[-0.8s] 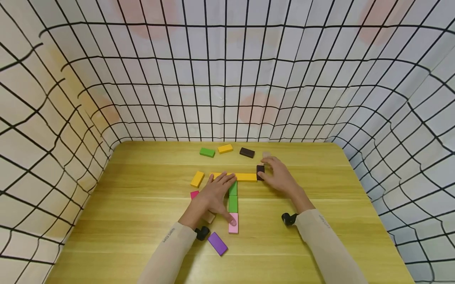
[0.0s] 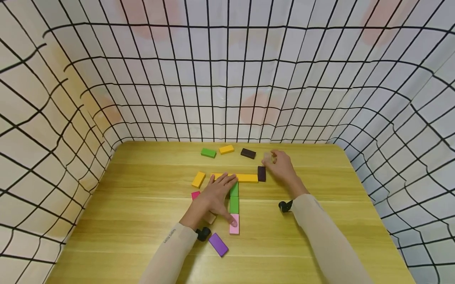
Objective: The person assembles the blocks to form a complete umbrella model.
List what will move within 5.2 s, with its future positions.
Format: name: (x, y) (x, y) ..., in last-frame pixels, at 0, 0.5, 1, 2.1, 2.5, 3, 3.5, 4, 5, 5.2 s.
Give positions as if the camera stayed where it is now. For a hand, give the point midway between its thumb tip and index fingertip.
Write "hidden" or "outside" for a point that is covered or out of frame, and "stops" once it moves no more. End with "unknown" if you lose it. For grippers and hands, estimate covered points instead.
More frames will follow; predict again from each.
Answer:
beige wooden block: (267, 157) (265, 157) (258, 158) (252, 159) stops
right hand: (270, 155) (270, 156) (261, 156) (257, 158) (257, 159) (257, 159) (253, 167) stops

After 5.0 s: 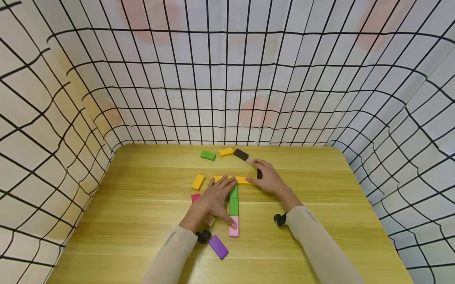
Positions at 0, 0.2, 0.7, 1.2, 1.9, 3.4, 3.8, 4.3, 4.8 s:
right hand: (252, 169) (251, 167) (247, 162) (245, 158) (244, 160) (243, 161) (247, 161) (253, 167) (253, 169)

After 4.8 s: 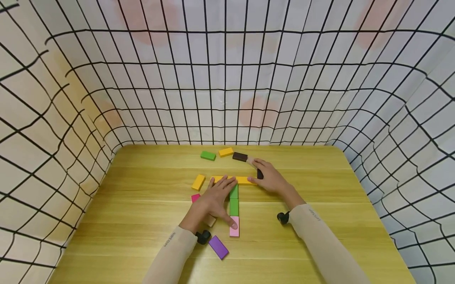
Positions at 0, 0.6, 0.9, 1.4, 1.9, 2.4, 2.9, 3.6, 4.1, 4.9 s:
yellow rectangular block: (198, 181) (198, 181) (198, 181) (198, 181) (198, 181) (198, 181) (199, 182) (198, 182) (200, 182) (205, 173)

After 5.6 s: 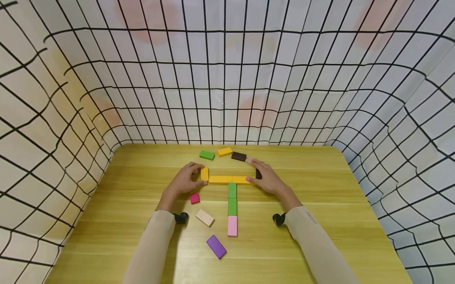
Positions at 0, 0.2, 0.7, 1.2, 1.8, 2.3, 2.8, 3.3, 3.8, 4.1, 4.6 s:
left hand: (210, 175) (210, 175) (210, 175) (209, 171) (206, 157) (208, 156) (207, 157) (211, 159) stops

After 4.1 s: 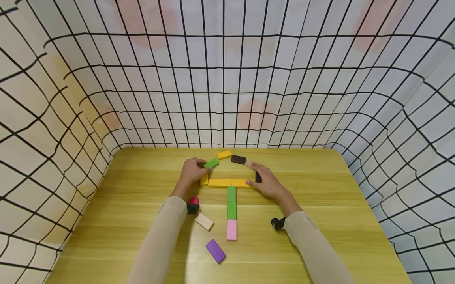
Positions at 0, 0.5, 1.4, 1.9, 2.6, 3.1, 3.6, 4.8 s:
left hand: (212, 165) (212, 164) (212, 165) (212, 165) (212, 163) (220, 155) (231, 161) (231, 168)

